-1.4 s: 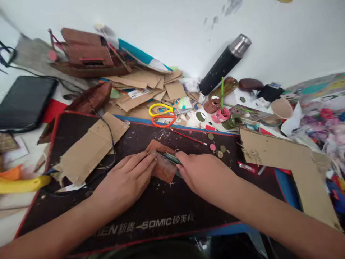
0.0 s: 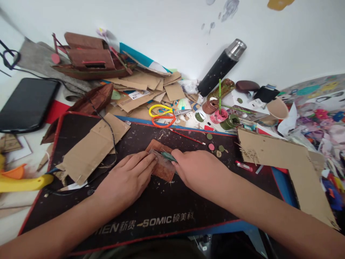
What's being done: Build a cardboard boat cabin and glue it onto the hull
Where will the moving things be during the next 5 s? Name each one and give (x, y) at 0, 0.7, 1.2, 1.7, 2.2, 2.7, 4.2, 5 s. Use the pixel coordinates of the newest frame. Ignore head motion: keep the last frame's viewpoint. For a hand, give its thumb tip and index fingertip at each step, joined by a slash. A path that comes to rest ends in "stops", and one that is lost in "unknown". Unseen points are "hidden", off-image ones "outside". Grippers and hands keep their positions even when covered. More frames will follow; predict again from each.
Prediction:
reddish-brown painted cardboard panel: (161, 161) (160, 160) (160, 160) (159, 160) (162, 161) (161, 160) (169, 147) (169, 137)
green and black utility knife: (170, 157) (167, 156) (167, 155) (166, 155) (179, 163) (180, 160) (191, 146) (190, 135)
clear plastic ruler: (165, 164) (165, 165) (165, 165) (164, 165) (166, 164) (168, 161) hidden (189, 169)
left hand: (150, 172)/(156, 162) (149, 172)/(157, 162) (148, 174)/(156, 162) (148, 173)/(158, 162) (150, 172)/(157, 161) (152, 169)/(153, 153) (142, 144)/(158, 134) (145, 133)/(155, 126)
right hand: (180, 164)/(177, 160) (179, 166)/(173, 159) (178, 165)/(174, 158) (176, 168)/(173, 163) (180, 171)/(182, 166) (180, 169)/(183, 160) (182, 154)/(184, 154) (185, 131)/(182, 136)

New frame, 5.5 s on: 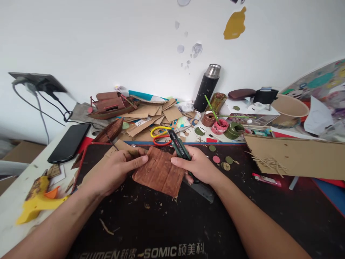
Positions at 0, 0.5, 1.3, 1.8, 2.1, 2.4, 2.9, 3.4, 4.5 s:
reddish-brown painted cardboard panel: (160, 171) (161, 160) (159, 163) (158, 158) (157, 157) (157, 157) (157, 157) (157, 158) (155, 161)
green and black utility knife: (181, 150) (186, 151) (184, 158) (183, 152) (181, 150) stops
right hand: (170, 159)/(175, 159) (176, 150)/(179, 154) (168, 163)/(173, 161) (168, 159)/(174, 158) (166, 161)/(170, 157) (167, 161)/(170, 157) (166, 160)/(170, 156) (167, 160)/(172, 158) (165, 162)/(171, 161)

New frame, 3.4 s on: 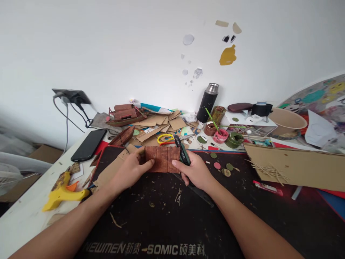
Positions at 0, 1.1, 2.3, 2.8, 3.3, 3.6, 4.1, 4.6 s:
green and black utility knife: (183, 153) (182, 154) (184, 152) (184, 150) (182, 156) (184, 155) (188, 164) (187, 165)
left hand: (160, 162)/(158, 153) (156, 162)/(156, 154) (159, 163)/(159, 156) (159, 166)/(159, 159) (157, 165)/(158, 157) (157, 161)/(159, 152) (146, 154)/(156, 161) (154, 162)/(154, 163)

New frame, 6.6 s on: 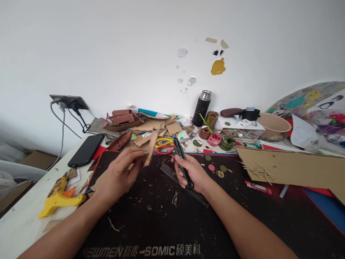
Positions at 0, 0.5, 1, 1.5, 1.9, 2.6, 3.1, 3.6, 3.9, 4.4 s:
reddish-brown painted cardboard panel: (152, 147) (168, 162) (167, 162) (166, 165) (167, 165) (169, 160) (170, 159) (170, 159) (170, 158) (160, 157)
green and black utility knife: (182, 161) (183, 181) (183, 183) (181, 178) (181, 176) (185, 177) (186, 178) (186, 178) (186, 176) (183, 161)
small rectangular cardboard scrap: (146, 157) (164, 170) (163, 170) (162, 172) (161, 172) (130, 150) (138, 160) hidden hidden hidden
left hand: (141, 158)/(147, 155) (151, 172)/(161, 167) (161, 173)/(163, 170) (160, 171)/(161, 171) (159, 169)/(158, 172) (139, 149)/(139, 156) (152, 159)/(149, 164) (131, 136)/(127, 129) (166, 168)/(163, 162) (142, 165)/(151, 163)
right hand: (174, 154)/(173, 161) (170, 160)/(172, 164) (167, 163)/(169, 164) (164, 166)/(167, 164) (165, 165)/(168, 164) (171, 158)/(176, 163) (173, 157)/(178, 163) (173, 157)/(176, 161) (173, 157)/(176, 160) (178, 153)/(178, 162)

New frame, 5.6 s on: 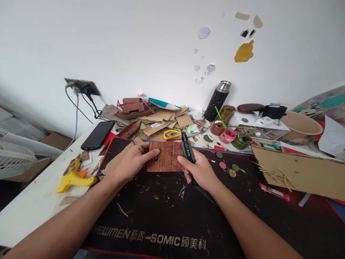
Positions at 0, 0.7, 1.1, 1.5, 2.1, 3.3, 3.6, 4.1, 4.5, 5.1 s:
reddish-brown painted cardboard panel: (165, 157) (164, 154) (165, 164) (163, 163) (166, 148) (164, 148) (157, 174) (150, 173) (155, 184) (162, 178)
green and black utility knife: (188, 152) (190, 148) (191, 147) (188, 150) (189, 152) (188, 152) (186, 152) (181, 162) (180, 164) (187, 158)
clear plastic ruler: (201, 191) (201, 191) (201, 191) (201, 191) (201, 191) (201, 191) (201, 191) (201, 191) (177, 171) (187, 167)
left hand: (166, 153)/(165, 150) (163, 151)/(165, 144) (164, 157)/(166, 151) (159, 147)/(162, 149) (163, 147)/(158, 157) (161, 146)/(160, 144) (158, 169)/(153, 168) (152, 170)/(150, 168) (157, 178)/(151, 178) (165, 175)/(158, 171)
right hand: (176, 156)/(183, 158) (181, 152)/(186, 158) (181, 152)/(183, 154) (178, 155)/(183, 161) (179, 155)/(184, 159) (179, 154)/(184, 158) (180, 157)/(182, 157) (177, 174)/(184, 165) (179, 175)/(185, 167) (189, 168)/(192, 163)

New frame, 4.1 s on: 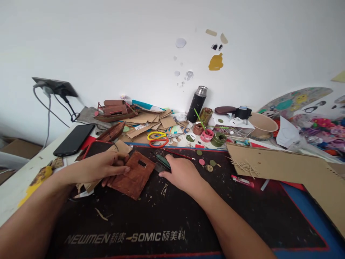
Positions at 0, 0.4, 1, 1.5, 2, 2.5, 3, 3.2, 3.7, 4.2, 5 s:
reddish-brown painted cardboard panel: (132, 175) (137, 185) (144, 178) (147, 174) (157, 169) (155, 168) (159, 167) (160, 164) stops
green and black utility knife: (164, 162) (163, 164) (169, 157) (171, 155) (166, 162) (163, 159) (166, 156) stops
clear plastic ruler: (161, 170) (159, 170) (168, 165) (168, 166) (180, 188) (171, 200) (148, 225) (149, 220) (145, 209) (149, 203) (157, 206)
left hand: (133, 171)/(133, 170) (138, 179)/(133, 179) (146, 174)/(141, 172) (146, 168)/(144, 161) (155, 158)/(152, 146) (161, 172)/(154, 172) (159, 188)/(156, 190) (162, 186)/(158, 186) (152, 170)/(151, 169) (153, 193)/(160, 180) (146, 199)/(162, 196)
right hand: (160, 174)/(167, 164) (162, 174)/(168, 166) (171, 167)/(174, 161) (171, 164)/(173, 162) (162, 176)/(166, 174) (156, 172)/(159, 172) (161, 166)/(162, 165) (162, 162)/(162, 162) stops

